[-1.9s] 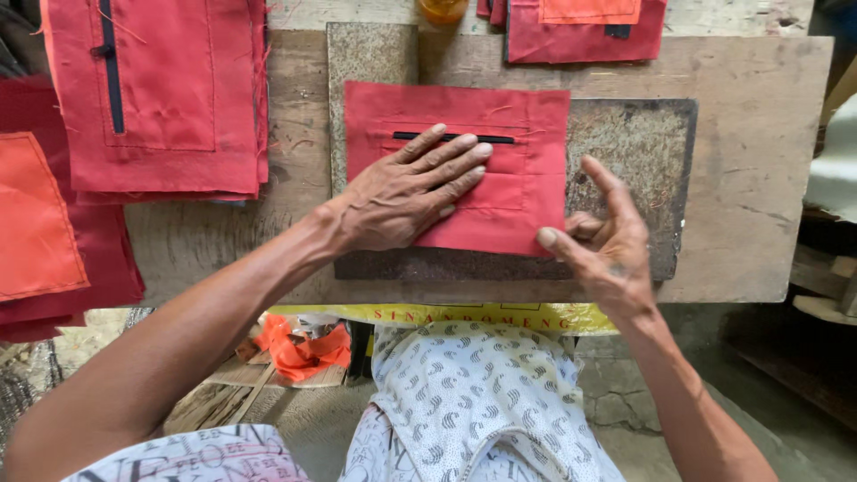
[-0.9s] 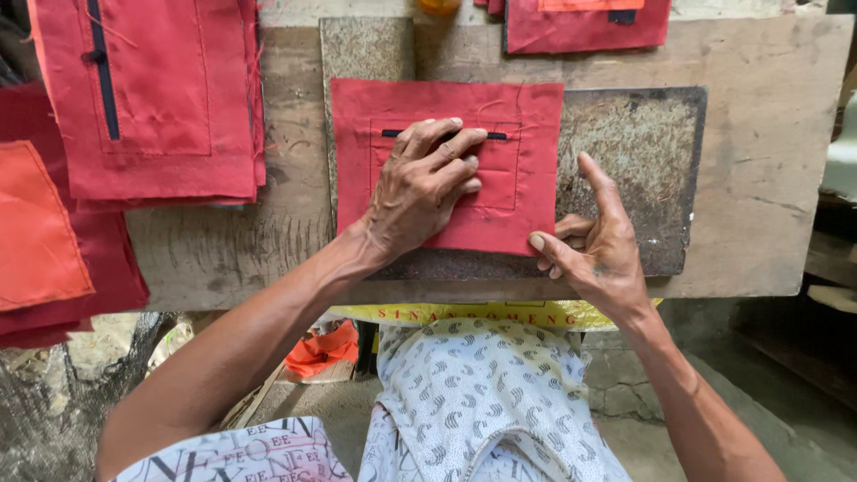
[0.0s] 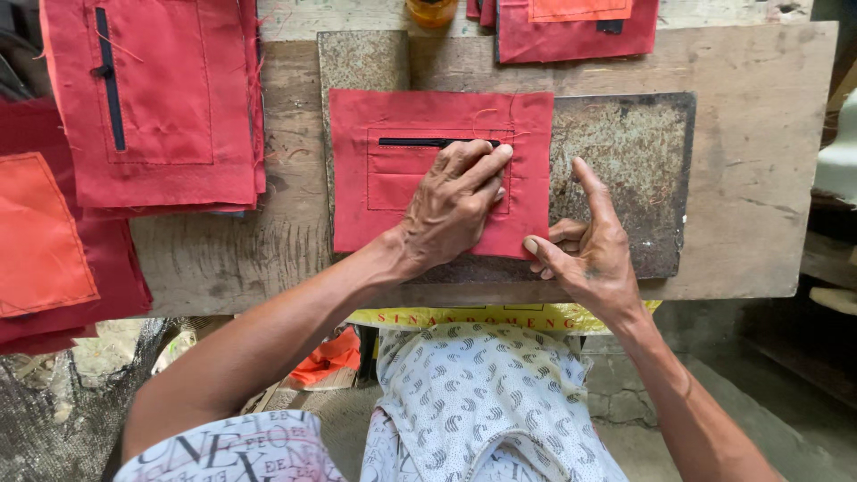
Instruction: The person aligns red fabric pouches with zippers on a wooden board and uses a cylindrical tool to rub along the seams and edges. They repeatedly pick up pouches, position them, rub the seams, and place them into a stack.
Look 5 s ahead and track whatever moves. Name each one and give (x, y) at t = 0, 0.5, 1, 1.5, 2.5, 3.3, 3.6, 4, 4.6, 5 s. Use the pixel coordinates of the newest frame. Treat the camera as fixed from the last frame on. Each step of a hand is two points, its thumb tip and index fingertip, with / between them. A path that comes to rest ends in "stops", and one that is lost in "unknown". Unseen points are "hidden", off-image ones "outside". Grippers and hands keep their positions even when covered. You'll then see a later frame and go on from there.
cylindrical amber bottle-like rubbing tool: (431, 11) (431, 11) (431, 11) (431, 11) (431, 11) (454, 186) (462, 246) (483, 204) (537, 239) (544, 201)
left hand: (501, 199)/(501, 166) (511, 222)/(513, 150) (524, 235)/(530, 154) (529, 237)/(540, 153) (473, 259)/(484, 116) unknown
right hand: (530, 240)/(581, 161) (532, 238)/(579, 161) (532, 239)/(579, 160) (539, 240)/(578, 162) (527, 245)/(564, 110) (531, 245)/(556, 115) (530, 238)/(553, 109) (531, 242)/(553, 112) (536, 244)/(559, 106) (553, 220)/(554, 107)

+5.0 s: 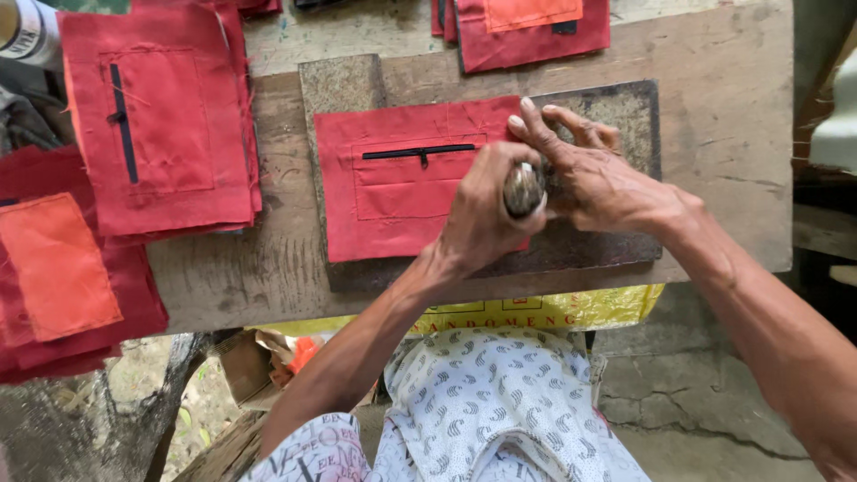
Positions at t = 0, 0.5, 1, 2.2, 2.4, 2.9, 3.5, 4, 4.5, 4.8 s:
cylindrical amber bottle-like rubbing tool: (522, 191) (484, 195) (404, 200) (371, 249) (375, 246) (345, 241) (359, 238) (351, 200) (327, 180) (326, 167)
left hand: (540, 222)/(536, 179) (514, 225)/(504, 188) (442, 220)/(421, 190) (403, 247)/(373, 216) (402, 240)/(373, 207) (373, 244)/(346, 213) (387, 245)/(358, 212) (386, 221)/(353, 190) (363, 175)/(327, 150) (364, 172)/(331, 146)
right hand: (539, 211)/(522, 105) (516, 190)/(528, 91) (513, 209)/(530, 91) (515, 205)/(523, 93) (412, 185)/(395, 130) (405, 197)/(388, 146) (409, 219)/(392, 166) (406, 225)/(391, 170) (408, 224)/(385, 178) (407, 228)/(385, 179)

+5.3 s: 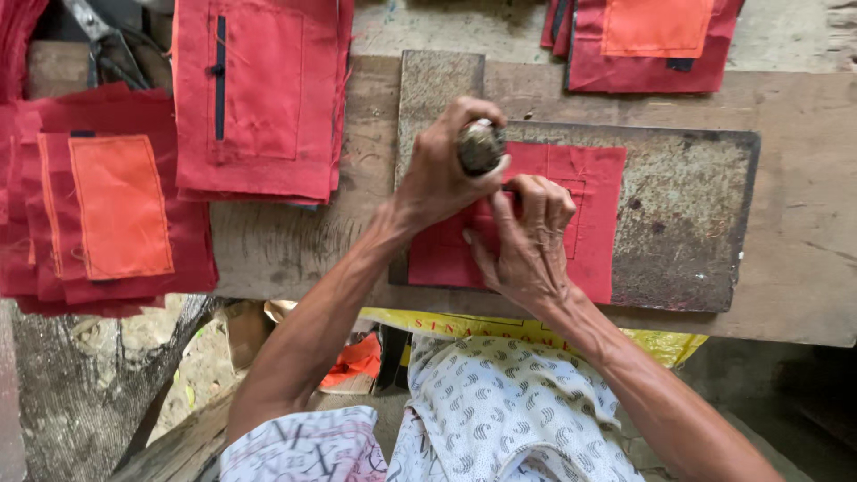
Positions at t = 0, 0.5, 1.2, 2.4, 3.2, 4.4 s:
cylindrical amber bottle-like rubbing tool: (479, 147) (462, 140) (538, 147) (409, 189) (409, 144) (500, 134)
left hand: (498, 157)/(488, 115) (499, 154)/(493, 119) (549, 161)/(548, 121) (432, 183)/(421, 147) (439, 156)/(424, 121) (523, 229)/(525, 207)
right hand: (474, 230)/(491, 184) (520, 216)/(523, 186) (523, 210)/(533, 183) (526, 209)/(520, 178) (528, 213)/(521, 177) (502, 170)/(511, 107)

